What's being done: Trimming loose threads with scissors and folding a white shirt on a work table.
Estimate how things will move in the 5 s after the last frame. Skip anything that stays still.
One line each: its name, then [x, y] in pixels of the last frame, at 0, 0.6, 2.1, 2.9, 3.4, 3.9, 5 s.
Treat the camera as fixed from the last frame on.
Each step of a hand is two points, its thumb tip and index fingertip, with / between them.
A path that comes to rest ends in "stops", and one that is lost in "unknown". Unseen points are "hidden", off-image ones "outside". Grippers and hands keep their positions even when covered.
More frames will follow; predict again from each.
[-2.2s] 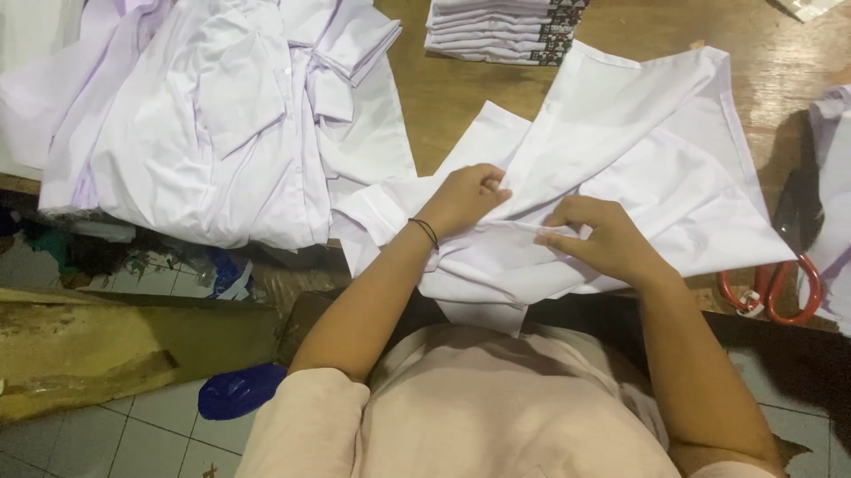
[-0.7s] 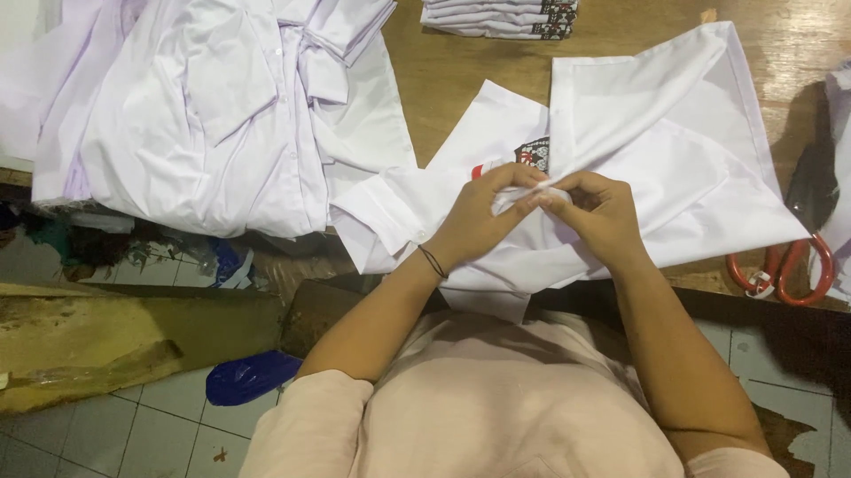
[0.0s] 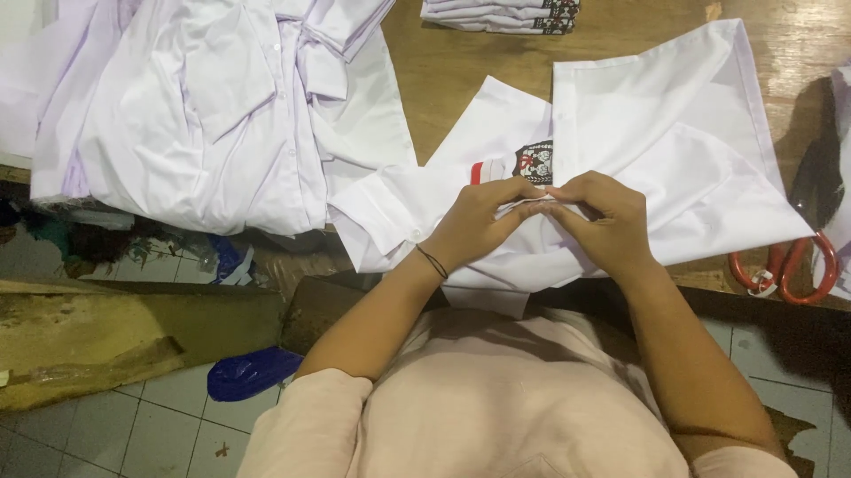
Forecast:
white shirt with badge and red flag patch: [572, 170] [565, 168] [598, 188] [610, 187] [614, 193] [616, 196] [611, 168]
left hand: [542, 207]/[542, 197] [533, 206]/[533, 205] [587, 148]/[562, 126] [610, 145]/[608, 137] [637, 160]/[632, 157] [638, 168]/[632, 163] [622, 187]/[624, 185]
right hand: [542, 204]/[547, 191] [541, 196]/[547, 199] [647, 224]/[650, 211] [642, 176]/[649, 171] [636, 180]/[644, 179] [635, 181]/[643, 181] [626, 186]/[634, 184]

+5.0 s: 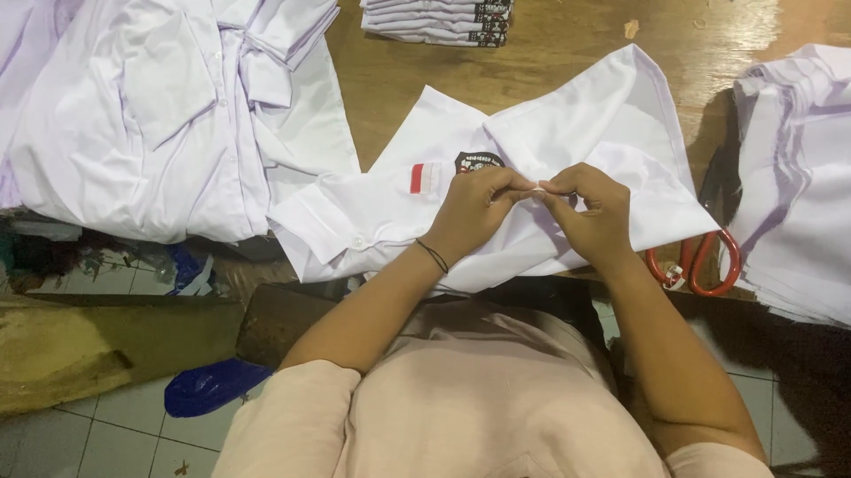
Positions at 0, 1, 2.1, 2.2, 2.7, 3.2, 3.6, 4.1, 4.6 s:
white shirt with badge and red flag patch: [521, 173] [497, 197] [427, 187] [435, 187] [427, 184] [432, 185] [427, 187] stops
left hand: [529, 190]/[532, 188] [408, 257]/[407, 196] [361, 226]/[360, 148] [427, 199]/[433, 150] [513, 182]/[512, 177] [522, 198]/[522, 196] [510, 207]/[515, 208] [513, 208]/[514, 209] [509, 212]/[508, 214]
right hand: [537, 189]/[542, 187] [561, 181]/[571, 175] [587, 183]/[574, 165] [574, 194]/[568, 170] [524, 211]/[527, 200] [518, 228]/[521, 216] [508, 229]/[512, 221] [511, 224]/[512, 221] [510, 223]/[537, 194]

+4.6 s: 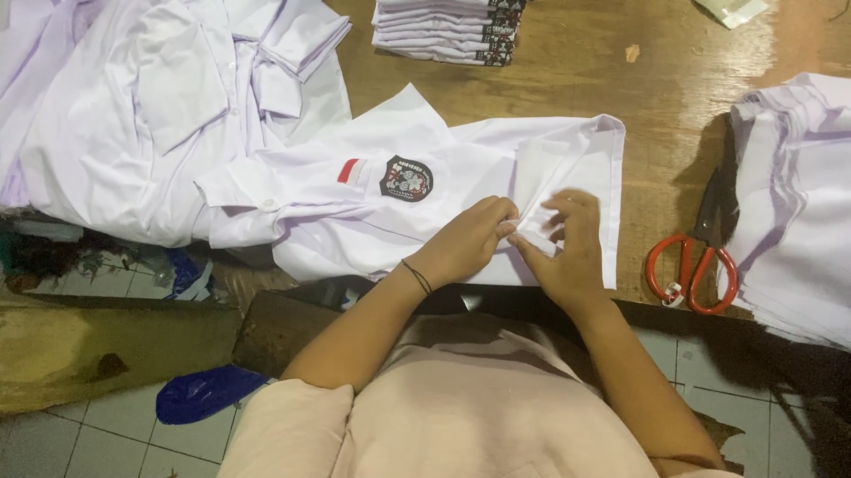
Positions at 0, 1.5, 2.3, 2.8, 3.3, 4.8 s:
right hand: [514, 236]/[541, 209] [517, 228]/[524, 216] [521, 227]/[523, 226] [516, 223]/[518, 214] [510, 218]/[511, 224] [522, 217]/[518, 219]

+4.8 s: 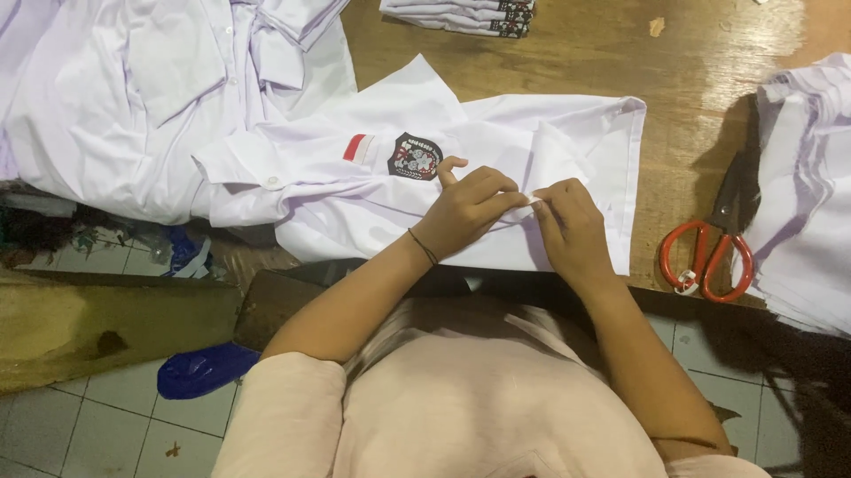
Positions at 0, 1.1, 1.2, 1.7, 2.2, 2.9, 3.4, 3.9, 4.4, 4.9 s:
white shirt with badge and red flag patch: [431, 183] [442, 179] [437, 179] [437, 177] [436, 176] [436, 178] [436, 184] [478, 169] [524, 141] [522, 153]
left hand: [519, 202]/[519, 203] [356, 190]/[338, 169] [324, 203]/[310, 177] [289, 216]/[211, 173] [285, 226]/[210, 206] [317, 268]/[314, 255] [281, 251]/[284, 230] [111, 176]/[76, 127] outside [354, 148]/[345, 105]
right hand: [538, 199]/[532, 202] [628, 161]/[636, 157] [641, 128]/[632, 128] [567, 222]/[555, 219] [646, 206]/[647, 196] [595, 250]/[622, 221] [634, 245]/[636, 255] outside outside [656, 156]/[674, 126]

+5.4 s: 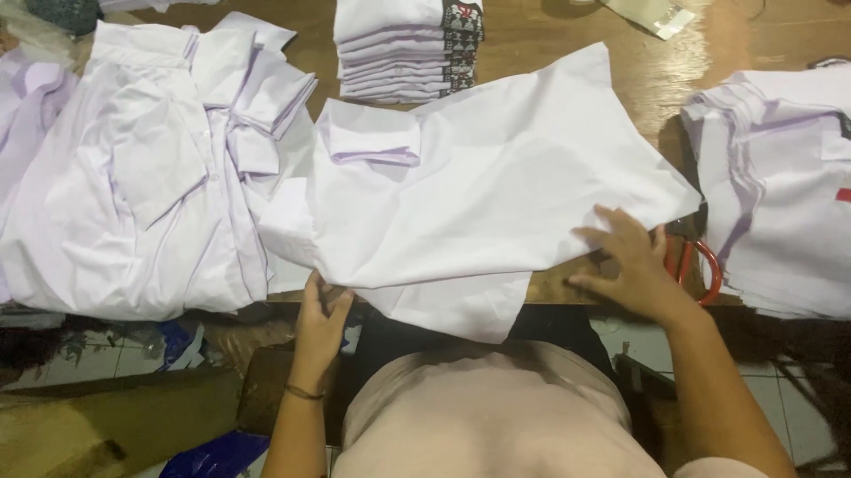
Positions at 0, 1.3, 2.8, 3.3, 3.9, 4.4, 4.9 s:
white shirt with badge and red flag patch: [479, 197] [474, 193] [458, 167] [452, 187] [449, 199] [443, 209] [455, 206]
left hand: [350, 292]/[319, 269] [396, 336]/[398, 323] outside unknown
right hand: [573, 284]/[577, 235] [653, 199]/[682, 180] unknown

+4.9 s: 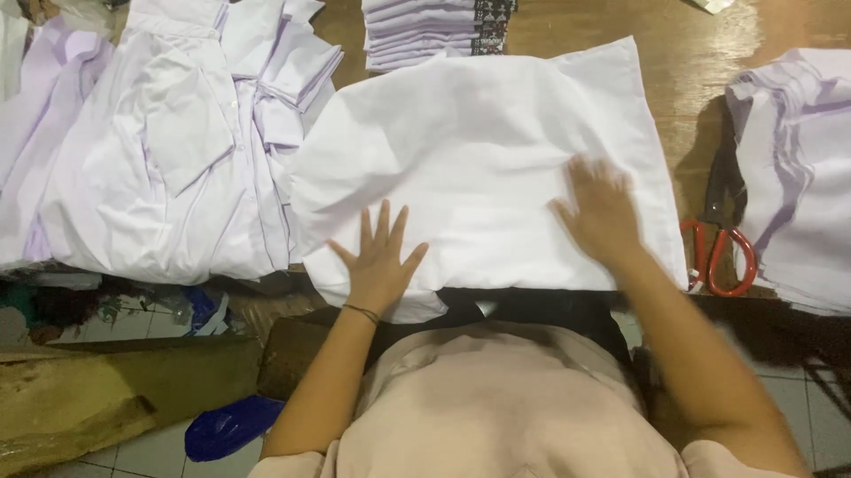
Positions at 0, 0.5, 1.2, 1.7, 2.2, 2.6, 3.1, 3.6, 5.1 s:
white shirt with badge and red flag patch: [479, 179] [477, 176] [474, 178] [486, 170] [476, 171] [478, 173] [479, 172] [478, 173] [503, 175]
left hand: [426, 244]/[405, 209] [329, 263]/[333, 248] [314, 302]/[316, 322] [328, 276]/[331, 271] [310, 248]/[322, 239] [305, 249]/[326, 231] [314, 237]/[321, 218] [314, 233]/[320, 213] [402, 260]/[424, 209]
right hand: [553, 199]/[568, 162] [583, 270]/[578, 228] [701, 248]/[692, 241] [726, 220]/[724, 220] [706, 197]/[708, 197] [681, 195]/[686, 194] [660, 202]/[671, 201] [662, 198]/[676, 196] [433, 243]/[453, 214]

